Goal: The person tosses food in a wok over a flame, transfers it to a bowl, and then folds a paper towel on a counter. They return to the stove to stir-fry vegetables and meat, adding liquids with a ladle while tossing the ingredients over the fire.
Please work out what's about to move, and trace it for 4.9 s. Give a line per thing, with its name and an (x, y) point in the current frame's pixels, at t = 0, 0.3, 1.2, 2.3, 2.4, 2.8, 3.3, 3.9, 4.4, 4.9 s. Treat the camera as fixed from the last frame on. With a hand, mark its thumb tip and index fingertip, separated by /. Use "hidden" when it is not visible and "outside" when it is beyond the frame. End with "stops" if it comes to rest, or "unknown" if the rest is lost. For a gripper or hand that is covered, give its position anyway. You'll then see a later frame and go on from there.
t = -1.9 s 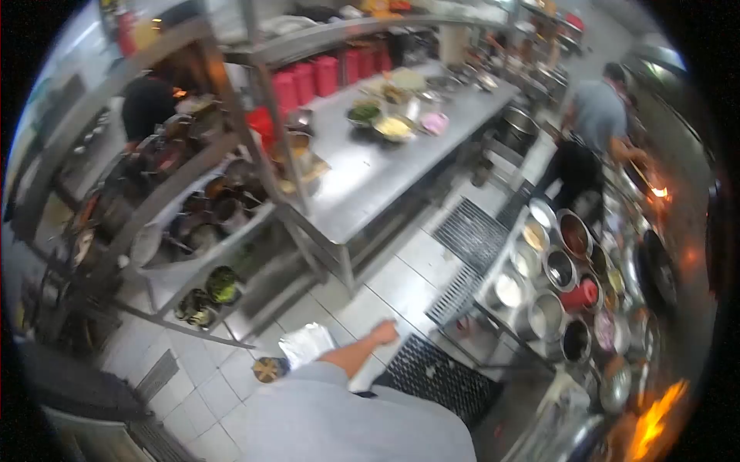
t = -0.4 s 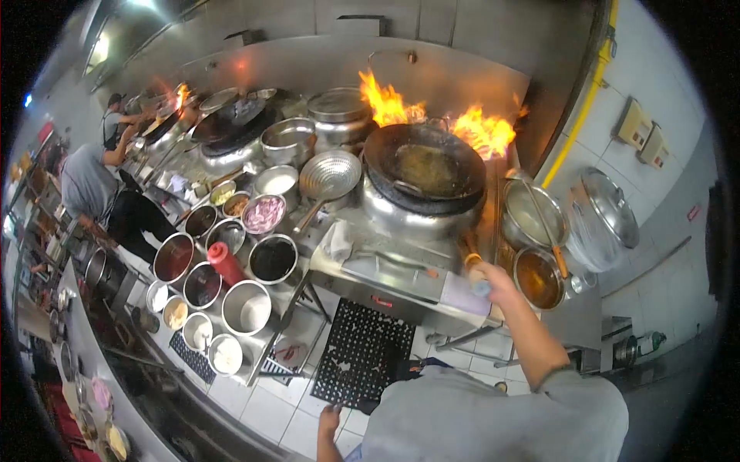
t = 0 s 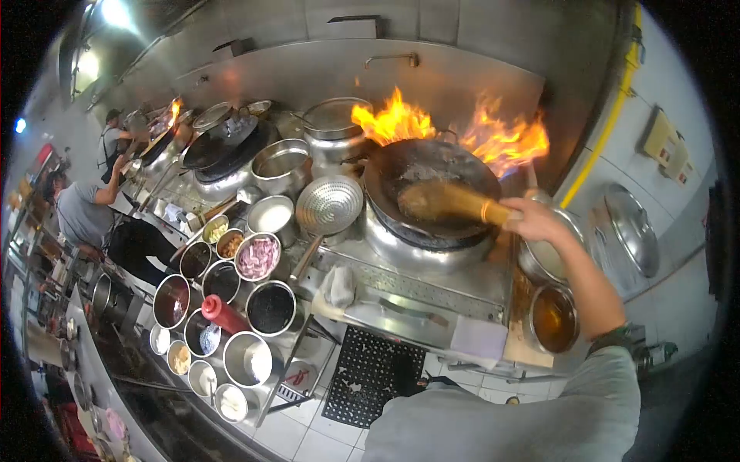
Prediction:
bamboo wok brush: (460, 204) (441, 183) (475, 214) (463, 211) (477, 196) (489, 215) (438, 190) (475, 175) (507, 180) (524, 150)
left hand: (352, 443)/(348, 439) (349, 422)/(344, 419) (335, 416)/(332, 416) (440, 235)/(435, 219) (444, 236)/(436, 229) (444, 236)/(437, 237) (450, 254)/(450, 233) (434, 251)/(437, 232) (439, 247)/(440, 227) (445, 244)/(429, 241)
right hand: (507, 221)/(502, 198) (456, 189)/(458, 189) (498, 221)/(499, 212) (492, 216)/(486, 208) (505, 205)/(499, 198) (519, 220)/(508, 213) (453, 200)/(459, 200) (484, 190)/(484, 180) (521, 200)/(513, 188) (541, 176)/(538, 165)

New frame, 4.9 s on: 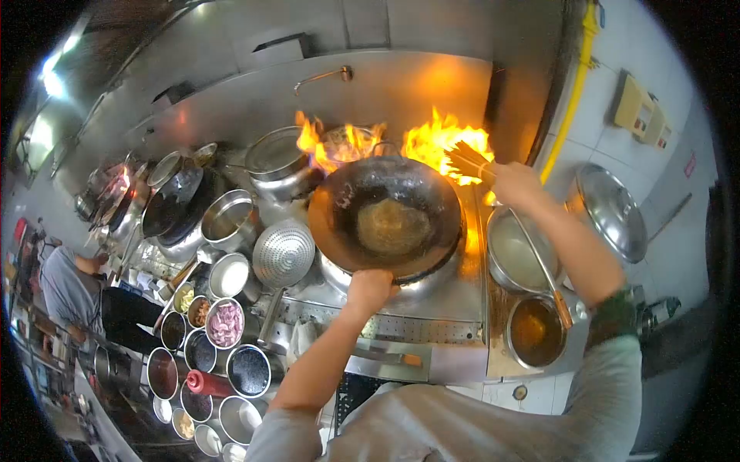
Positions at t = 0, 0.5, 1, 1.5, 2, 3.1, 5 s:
large black wok: (385, 217) (382, 169) (377, 143) (376, 217) (386, 221) stops
bamboo wok brush: (474, 163) (484, 268) (455, 311) hidden hidden hidden hidden
left hand: (399, 287)/(382, 286) (342, 188)/(318, 188) (336, 145)/(325, 143) (389, 294)/(383, 281) (307, 351)/(295, 325) (255, 457)/(242, 451) outside
right hand: (497, 192)/(492, 178) (533, 335)/(535, 308) (523, 310)/(538, 296) (421, 221)/(423, 210) (395, 170)/(393, 164) (307, 284)/(300, 270) (468, 339)/(460, 338)

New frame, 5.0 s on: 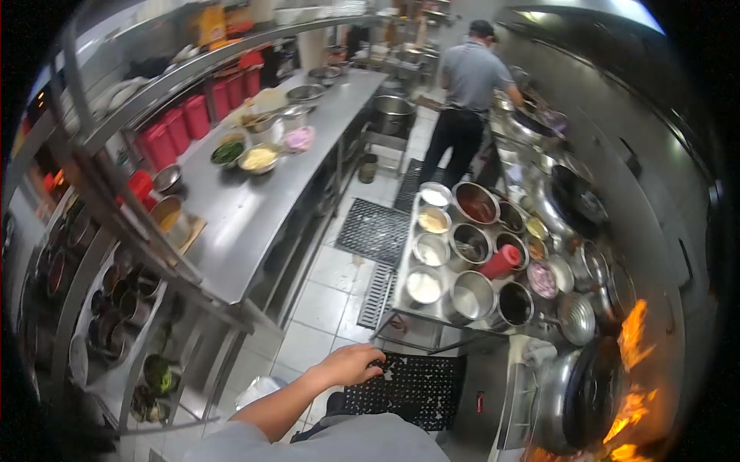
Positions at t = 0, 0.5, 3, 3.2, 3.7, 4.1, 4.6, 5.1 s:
large black wok: (595, 393) (595, 393) (602, 387) (602, 383) (606, 383) (614, 386) (614, 386) (610, 394)
bamboo wok brush: hidden (607, 389) hidden (615, 402) (619, 410) (622, 416) (636, 440) (523, 461)
left hand: (379, 371)/(382, 358) (499, 391)/(500, 379) (581, 416)/(586, 408) (582, 412)/(587, 403) (578, 405)/(588, 397) (577, 391)/(582, 387) (580, 401)/(586, 398) (597, 403)/(603, 398)
right hand: (589, 460)/(588, 456) (609, 399)/(609, 404) (612, 446)/(615, 446) (609, 409)/(614, 409) (606, 403)/(610, 401) (611, 420)/(612, 424) (625, 442)/(629, 446) outside

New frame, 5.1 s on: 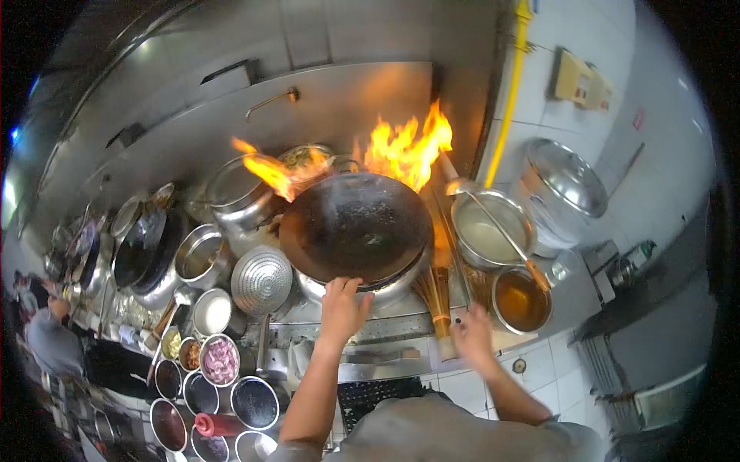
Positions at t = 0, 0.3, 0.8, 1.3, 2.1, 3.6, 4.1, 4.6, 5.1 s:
large black wok: (355, 228) (360, 253) (351, 228) (346, 234) stops
steel ladle with wooden handle: (499, 230) (498, 224) (429, 185) (209, 259) (280, 235) (469, 241) stops
handful of sliced red onion: hidden hidden hidden hidden hidden hidden (218, 359) (210, 349) (209, 291)
left hand: (366, 297)/(359, 286) (378, 301)/(372, 296) (377, 296)/(369, 278) (306, 438)/(290, 429) (277, 432)/(264, 422) (341, 459)/(325, 450) outside outside outside
right hand: (458, 324)/(464, 307) (527, 273)/(531, 259) (460, 244)/(451, 227) (226, 269)/(227, 268) (321, 259)/(310, 248) (238, 363)/(222, 351) (226, 367)/(209, 357) (214, 354)/(208, 348) (208, 289)/(205, 282)

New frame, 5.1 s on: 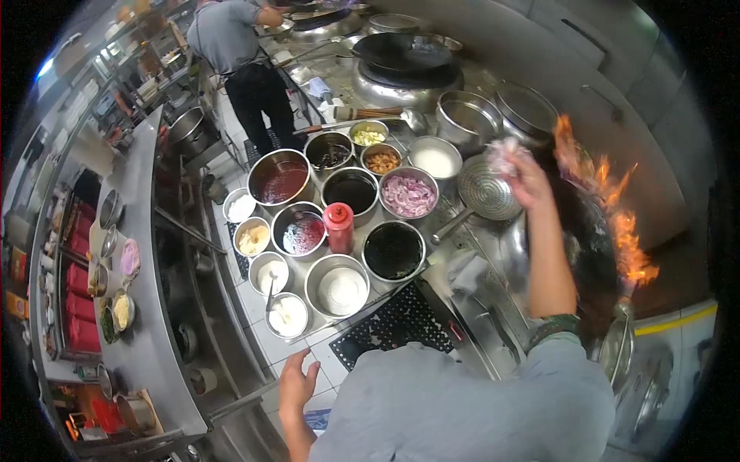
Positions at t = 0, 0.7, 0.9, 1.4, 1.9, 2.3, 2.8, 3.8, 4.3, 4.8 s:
handful of sliced red onion: (503, 156) hidden hidden hidden hidden hidden hidden hidden (576, 245) (576, 245)
steel ingredient bowl: (96, 278) (96, 278) (96, 278) (96, 278) (96, 278) (96, 278) (85, 286) (175, 420) (309, 371) (491, 285)
golden fried food pieces: hidden hidden hidden (94, 283) (94, 283) (94, 283) (85, 285) (217, 400) (358, 310) (480, 189)
chopped mixed vegetables: hidden hidden hidden hidden hidden hidden hidden (209, 376) (329, 313) (455, 236)
left hand: (318, 365)/(307, 352) (349, 356)/(341, 342) (344, 364)/(333, 350) (245, 433)/(235, 426) (215, 448)/(210, 446) (164, 407)/(161, 408) (139, 389)/(138, 390) (186, 433)/(192, 437) (284, 382)/(287, 389) (447, 293)/(447, 303)
right hand: (508, 155)/(505, 147) (612, 210)/(613, 205) (598, 191)/(599, 182) (218, 318)/(208, 307) (144, 341)/(143, 337) (94, 271)/(102, 270) (88, 270)/(93, 270) (185, 422)/(173, 422) (336, 375)/(327, 353) (495, 317)/(493, 289)

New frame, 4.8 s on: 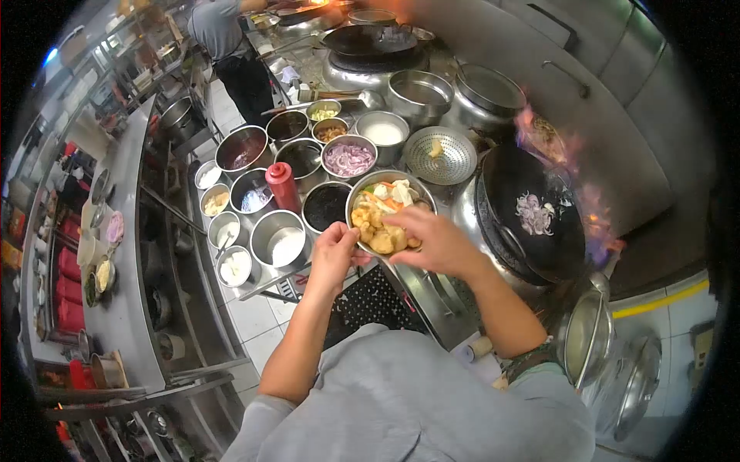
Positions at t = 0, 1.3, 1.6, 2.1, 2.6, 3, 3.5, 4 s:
steel ladle with wooden handle: (597, 335) (597, 335) (597, 335) (597, 335) (600, 207) (250, 182) (232, 241) (230, 225)
steel ingredient bowl: (390, 213) (575, 121) (545, 115) (342, 83) (132, 292) (112, 339) (91, 318) (91, 318)
chopped mixed vegetables: (393, 196) (532, 190) (530, 215) stops
left hand: (355, 227)/(355, 238) (545, 121)/(547, 117) (519, 122)/(516, 126) (313, 115)/(314, 119) (144, 312)/(147, 307) (124, 350)/(129, 346) (144, 350)/(149, 346) (131, 316)/(136, 310)
right hand: (397, 246)/(393, 217) (414, 397)/(413, 394) (521, 390)/(529, 380) (574, 381)/(590, 374) (549, 272)/(557, 250) (275, 275)/(301, 223) (248, 283)/(262, 254) (274, 261)/(265, 247)

